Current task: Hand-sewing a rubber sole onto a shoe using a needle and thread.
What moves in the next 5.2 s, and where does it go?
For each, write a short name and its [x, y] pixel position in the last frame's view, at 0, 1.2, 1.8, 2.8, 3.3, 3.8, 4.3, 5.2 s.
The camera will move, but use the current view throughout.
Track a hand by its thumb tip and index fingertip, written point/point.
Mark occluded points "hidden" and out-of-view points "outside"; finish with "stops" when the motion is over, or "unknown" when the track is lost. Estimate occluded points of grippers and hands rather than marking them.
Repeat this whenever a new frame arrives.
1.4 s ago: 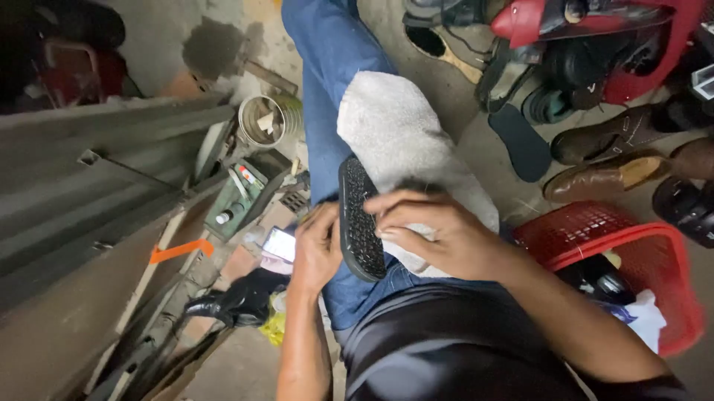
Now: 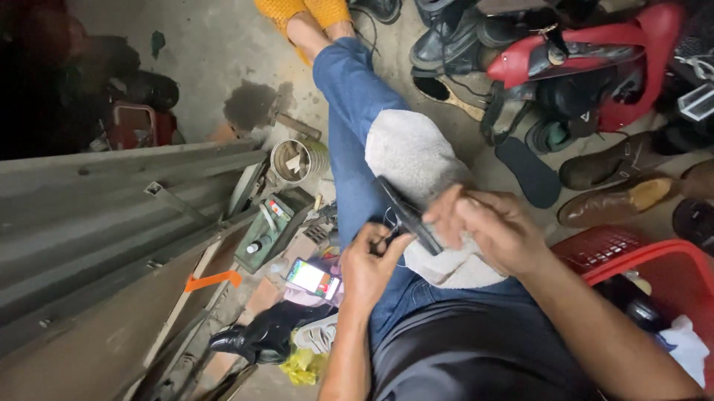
black stitched rubber sole: [409, 216] [419, 204] [420, 206] [408, 210] [426, 195] [435, 190] [436, 192] [396, 220]
hooked sewing awl: [386, 239] [377, 222] [283, 277] [389, 224] [400, 217] [401, 206] [404, 207] hidden
white sewing thread: [389, 222] [389, 209] [352, 229] [390, 216] [353, 227] [362, 220] [363, 223] [542, 242]
left hand: [410, 241]/[389, 239] [383, 219]/[376, 232] [285, 285]/[290, 278] [391, 225]/[398, 213] [409, 221]/[405, 203] [399, 232]/[405, 207] [402, 230]/[410, 209] [370, 226]/[381, 215]
right hand: [463, 202]/[457, 246] [430, 215]/[452, 234] [430, 228]/[436, 220] [440, 245]/[435, 205] [431, 209]/[449, 222] [461, 201]/[455, 204] [462, 203]/[453, 203] [404, 275]/[403, 219]

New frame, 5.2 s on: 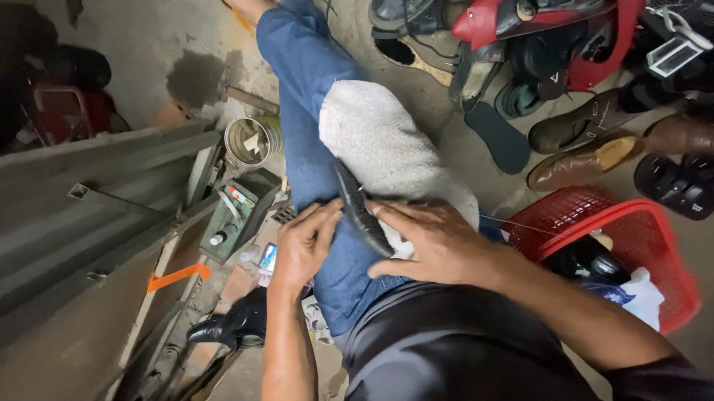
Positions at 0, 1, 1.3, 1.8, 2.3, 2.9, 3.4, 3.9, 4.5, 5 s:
black stitched rubber sole: [360, 208] [348, 215] [349, 215] [351, 215] [356, 210] [353, 218] [349, 212] [386, 185] [388, 183] [385, 195]
hooked sewing awl: hidden [353, 190] [356, 194] [350, 192] [333, 212] [315, 232] [314, 230] [339, 230] [349, 199] [306, 254]
white sewing thread: [508, 222] [364, 175] [376, 187] [351, 180] [359, 199] [356, 201] [316, 212] [351, 203] [355, 193] [330, 219]
left hand: [334, 216]/[345, 204] [325, 216]/[341, 205] [326, 218]/[342, 208] [326, 217]/[339, 205] [331, 209]/[346, 209] [331, 234]/[315, 248] [327, 223]/[328, 241] [353, 226]/[353, 240] [363, 199]/[353, 188] [323, 254]/[323, 263]
right hand: [372, 266]/[367, 207] [377, 158]/[381, 159] [396, 185]/[395, 188] [365, 142]/[359, 146] [370, 202]/[357, 189] [368, 207]/[348, 171] [385, 218]/[396, 234] [387, 206]/[399, 181] [394, 202]/[436, 220] [388, 238]/[404, 208]

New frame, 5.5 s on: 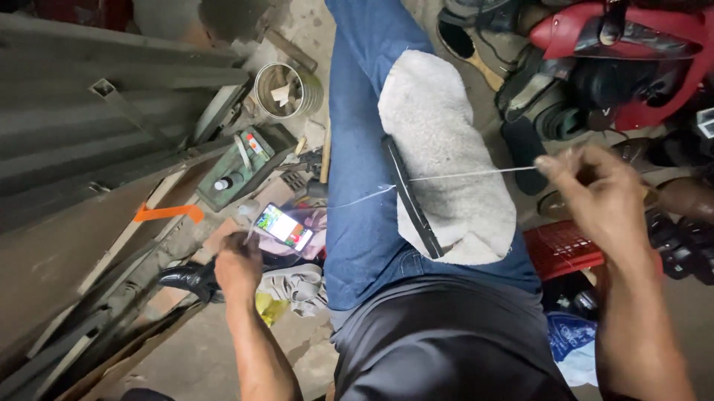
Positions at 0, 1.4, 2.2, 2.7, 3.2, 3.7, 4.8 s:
black stitched rubber sole: [409, 197] [420, 194] [449, 174] [463, 170] [461, 171] [436, 190] [405, 206]
hooked sewing awl: [248, 238] [388, 211] [416, 196] [430, 182] [432, 183] [419, 185] [417, 190]
white sewing thread: [402, 183] [439, 195] [355, 205] [357, 203] [357, 203] [577, 248] [426, 199]
left hand: [254, 239]/[248, 237] [400, 212]/[405, 199] [425, 207]/[431, 187] [416, 214]/[431, 189] [415, 215]/[433, 190] [400, 199]/[424, 189] [395, 196]/[394, 208]
right hand: [545, 166]/[562, 177] [500, 194]/[493, 223] [458, 201]/[464, 209] [490, 192]/[487, 202] [488, 194]/[486, 203] [435, 215]/[447, 195] [432, 213]/[434, 213]

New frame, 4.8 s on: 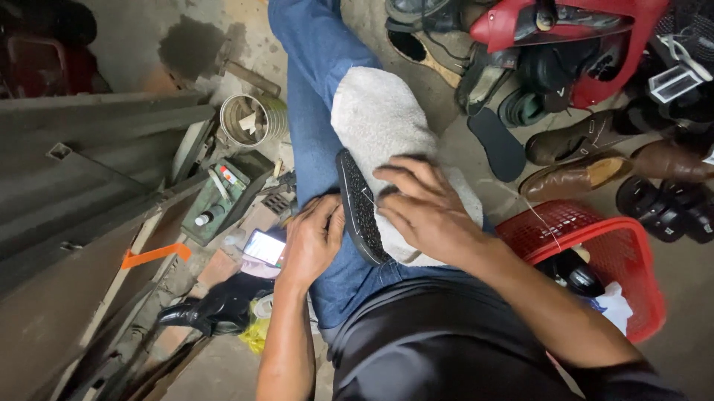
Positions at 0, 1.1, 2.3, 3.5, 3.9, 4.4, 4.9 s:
black stitched rubber sole: [361, 208] [360, 199] [379, 184] [369, 187] [370, 187] [369, 185] [420, 133]
hooked sewing awl: [365, 192] [327, 222] [348, 199] [330, 212] [344, 204] [351, 208] hidden
white sewing thread: [370, 198] [336, 206] [354, 191] [343, 185] [387, 165] [350, 183] [315, 185]
left hand: [343, 201]/[348, 213] [345, 222]/[329, 237] [356, 200]/[349, 200] [347, 209]/[335, 184] [348, 214]/[358, 196] [355, 213]/[361, 191] [375, 195]/[375, 177]
right hand: [381, 211]/[384, 210] [387, 204]/[404, 225] [382, 208]/[404, 206] [399, 185]/[386, 165] [427, 156]/[443, 165] [401, 232]/[381, 181] [481, 169]/[470, 155]

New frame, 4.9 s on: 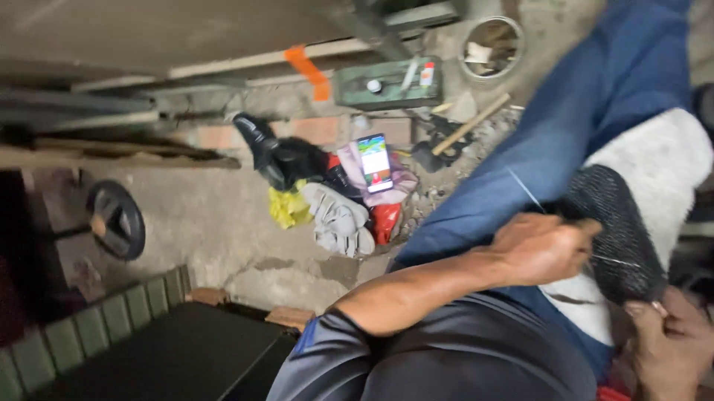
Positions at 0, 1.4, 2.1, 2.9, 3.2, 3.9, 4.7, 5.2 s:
black stitched rubber sole: [616, 234] [602, 240] [605, 253] [580, 258] [530, 232] [542, 237] [537, 236] [586, 244]
hooked sewing awl: hidden [584, 239] [605, 251] [558, 243] [562, 234] [578, 238] [546, 230] [483, 213]
white sewing thread: [527, 189] [517, 205] [546, 211] [598, 260] [598, 260] [585, 240] [577, 248] [535, 215]
left hand: [580, 255]/[589, 239] [546, 250]/[571, 243] [566, 258]/[594, 260] [528, 236]/[561, 247] [523, 221]/[536, 217] [548, 231]/[542, 240] [523, 234]/[500, 229] [496, 225]/[472, 228]
right hand: [638, 313]/[640, 294] [618, 276]/[611, 301] [624, 293]/[607, 311] [570, 282]/[587, 267] [636, 277]/[639, 280] [597, 249]/[595, 237] [583, 268]/[604, 232] [621, 295]/[606, 285]

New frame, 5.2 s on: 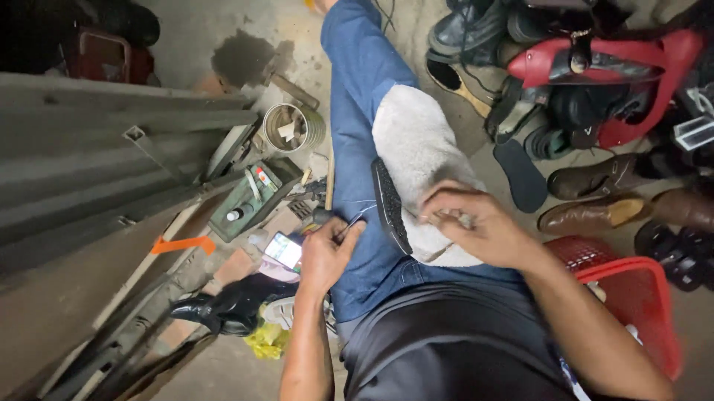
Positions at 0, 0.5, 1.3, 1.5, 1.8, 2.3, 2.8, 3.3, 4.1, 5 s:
black stitched rubber sole: [390, 207] [399, 200] [400, 197] [395, 199] [389, 200] [389, 200] [392, 190] [398, 193] [411, 181] [386, 202]
hooked sewing awl: [346, 228] [370, 225] [359, 224] [302, 260] [324, 244] [366, 216] hidden hidden [392, 196] [376, 207]
white sewing thread: [361, 209] [381, 202] [378, 203] [354, 221] [375, 200] [377, 203] hidden hidden [343, 208] [338, 212]
left hand: [361, 229]/[350, 244] [383, 224]/[383, 221] [368, 223]/[371, 223] [316, 263]/[315, 265] [254, 267]/[248, 272] [373, 219]/[378, 209] [389, 220]/[391, 200] [390, 219]/[388, 198] [383, 225]/[392, 203] [361, 232]/[382, 213]
right hand: [437, 221]/[420, 225] [400, 227]/[405, 183] [400, 221]/[424, 220] [417, 243]/[430, 217] [494, 169]/[513, 153] [413, 195]/[427, 207] [439, 222]/[418, 177] [437, 221]/[434, 199] [441, 201]/[449, 211] [402, 226]/[411, 213]

